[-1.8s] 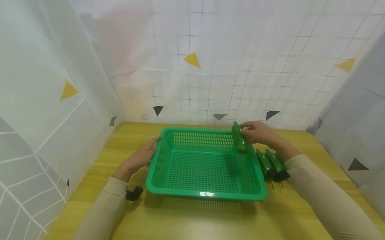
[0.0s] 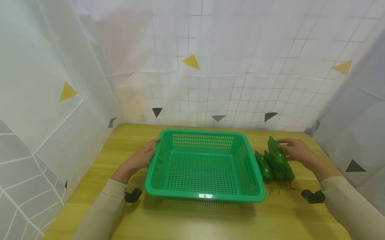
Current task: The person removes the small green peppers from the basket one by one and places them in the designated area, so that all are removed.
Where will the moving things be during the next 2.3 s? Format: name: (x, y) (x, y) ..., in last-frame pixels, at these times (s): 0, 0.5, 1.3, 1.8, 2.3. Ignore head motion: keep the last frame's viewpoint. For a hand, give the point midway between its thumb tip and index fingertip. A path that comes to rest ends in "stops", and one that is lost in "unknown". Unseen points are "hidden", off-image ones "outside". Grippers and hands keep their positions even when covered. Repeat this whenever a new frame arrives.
small green pepper: (277, 152) (286, 156) (295, 162) (295, 164) hidden
right hand: (280, 143) (290, 147) (300, 152) (299, 154) unknown

